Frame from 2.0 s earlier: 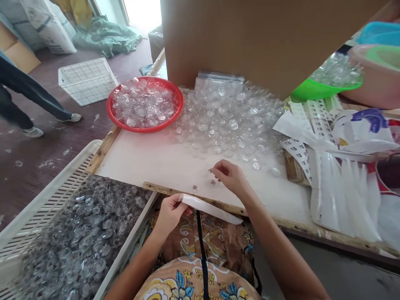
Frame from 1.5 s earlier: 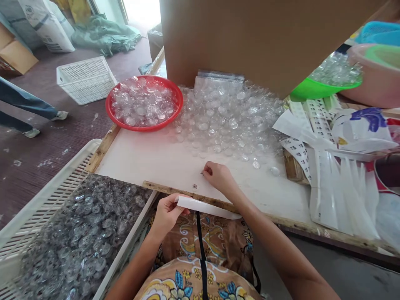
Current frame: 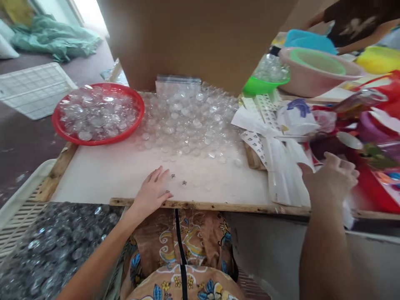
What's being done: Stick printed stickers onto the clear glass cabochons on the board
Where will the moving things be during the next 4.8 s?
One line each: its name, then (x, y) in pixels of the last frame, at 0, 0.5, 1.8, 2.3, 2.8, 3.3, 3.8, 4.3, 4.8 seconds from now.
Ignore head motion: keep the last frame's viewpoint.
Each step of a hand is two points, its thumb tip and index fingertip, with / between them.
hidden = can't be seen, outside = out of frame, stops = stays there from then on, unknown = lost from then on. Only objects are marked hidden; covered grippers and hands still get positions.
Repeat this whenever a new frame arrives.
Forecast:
bunch of printed sticker strips: (255, 145) (255, 145) (255, 145) (255, 145) (255, 145) (255, 145) (255, 145) (255, 145) (263, 138)
white paper sheet: (253, 123) (253, 123) (253, 123) (256, 119) (282, 112) (299, 153) (301, 157) stops
stack of white sticker and backing sheets: (287, 174) (287, 174) (287, 174) (287, 174) (287, 174) (287, 174) (287, 174) (286, 162) (288, 156)
left hand: (170, 191)/(169, 170) (174, 198)/(187, 193) (81, 243)/(88, 229) (141, 190)/(146, 181) (143, 183)/(145, 171) (144, 183)/(147, 172) stops
right hand: (295, 160)/(308, 155) (230, 180)/(230, 178) unknown

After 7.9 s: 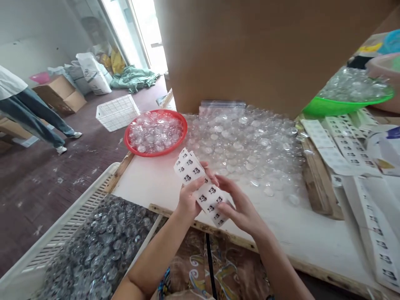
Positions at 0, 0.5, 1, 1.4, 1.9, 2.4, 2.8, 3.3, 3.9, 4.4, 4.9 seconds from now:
bunch of printed sticker strips: (202, 188) (166, 187) (178, 196) (177, 195) (179, 200) (180, 202) (179, 202) (175, 199) stops
left hand: (203, 178)/(204, 166) (147, 188)/(145, 174) (154, 196)/(150, 175) (152, 197)/(153, 190) (153, 201)/(151, 194) (150, 202)/(148, 188) (147, 203)/(147, 192) (145, 203)/(147, 192) (147, 204)/(146, 191) (145, 203)/(148, 195) (145, 203)/(147, 197)
right hand: (220, 202)/(219, 180) (191, 192)/(190, 193) (198, 198)/(197, 185) (196, 200)/(193, 197) (199, 203)/(198, 198) (196, 202)/(198, 196) (198, 205)/(198, 195) (198, 204)/(198, 192) (198, 203)/(197, 190) (202, 203)/(196, 195) (181, 199)/(177, 194)

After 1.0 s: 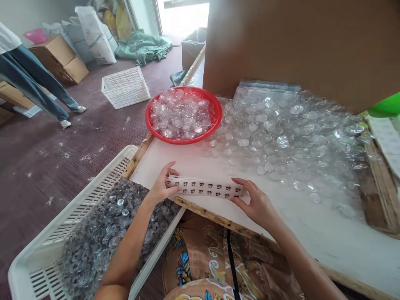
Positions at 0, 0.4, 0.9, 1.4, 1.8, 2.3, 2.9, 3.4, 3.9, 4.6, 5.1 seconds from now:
bunch of printed sticker strips: (205, 188) (205, 189) (206, 194) (206, 196) (206, 196) (203, 193) (202, 192) (202, 192) (200, 191) (202, 192) (229, 198)
left hand: (181, 188)/(175, 163) (180, 189)/(180, 181) (178, 192)/(176, 185) (177, 193)/(173, 178) (172, 194)/(173, 183) (170, 194)/(173, 182) (172, 195)/(170, 180) (170, 194)/(173, 185) (170, 194)/(173, 187) (172, 188)/(168, 189) (160, 173)/(174, 173)
right hand: (233, 195)/(232, 180) (234, 198)/(229, 193) (236, 201)/(232, 195) (230, 199)/(231, 192) (233, 202)/(231, 191) (234, 201)/(233, 188) (234, 201)/(231, 186) (239, 201)/(231, 191) (212, 194)/(207, 187) (217, 197)/(215, 200) (235, 203)/(232, 202)

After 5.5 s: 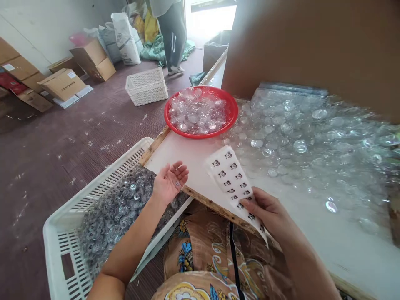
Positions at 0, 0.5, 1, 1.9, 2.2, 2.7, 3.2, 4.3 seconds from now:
bunch of printed sticker strips: (238, 188) (223, 204) (219, 194) (216, 189) (215, 189) (215, 189) (213, 190) (230, 195)
left hand: (170, 164)/(180, 163) (217, 207)/(222, 230) (219, 192)/(231, 211) (217, 190)/(222, 208) (217, 190)/(222, 208) (216, 190)/(221, 210) (221, 204)/(220, 217) (203, 163)/(202, 150)
right hand: (240, 200)/(236, 197) (222, 205)/(219, 202) (229, 228)/(222, 224) (290, 212)/(289, 217) (285, 211)/(283, 214) (283, 211)/(278, 209) (246, 198)/(241, 187) (257, 211)/(253, 212)

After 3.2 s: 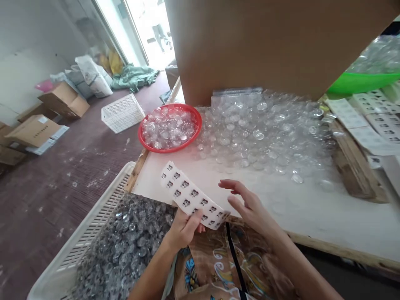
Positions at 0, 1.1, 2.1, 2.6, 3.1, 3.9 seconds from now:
bunch of printed sticker strips: (193, 199) (207, 199) (194, 183) (192, 177) (193, 186) (193, 188)
left hand: (201, 211)/(205, 223) (174, 178)/(172, 166) (171, 182)/(169, 177) (167, 180)/(166, 178) (169, 187)/(168, 183) (168, 187)/(165, 184)
right hand: (223, 197)/(218, 188) (234, 207)/(234, 208) (220, 182)/(217, 180) (219, 179)/(215, 176) (221, 189)/(216, 179) (221, 190)/(218, 182)

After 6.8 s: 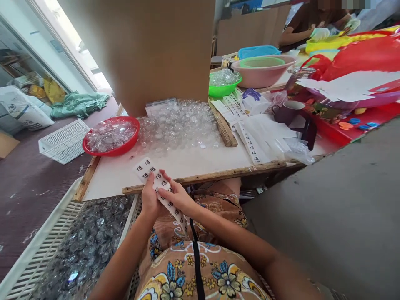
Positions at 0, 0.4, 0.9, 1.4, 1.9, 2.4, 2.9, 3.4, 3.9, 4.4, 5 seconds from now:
bunch of printed sticker strips: (161, 188) (166, 189) (176, 188) (174, 180) (167, 184) (167, 183) (169, 185) (175, 185) (163, 167) (163, 156) (146, 153)
left hand: (153, 171)/(160, 172) (157, 172)/(166, 173) (164, 168)/(172, 170) (163, 161)/(171, 166) (151, 165)/(156, 170) (154, 170)/(160, 172) (147, 168)/(160, 169) (159, 163)/(171, 167) (150, 152)/(155, 156) (170, 148)/(164, 153) (150, 141)/(150, 148)
right hand: (157, 191)/(156, 177) (162, 191)/(160, 190) (173, 192)/(169, 188) (171, 197)/(167, 185) (161, 202)/(163, 191) (169, 180)/(174, 186) (170, 173)/(167, 186) (169, 168)/(161, 176) (166, 177)/(167, 180) (161, 165)/(157, 166) (160, 167)/(159, 170)

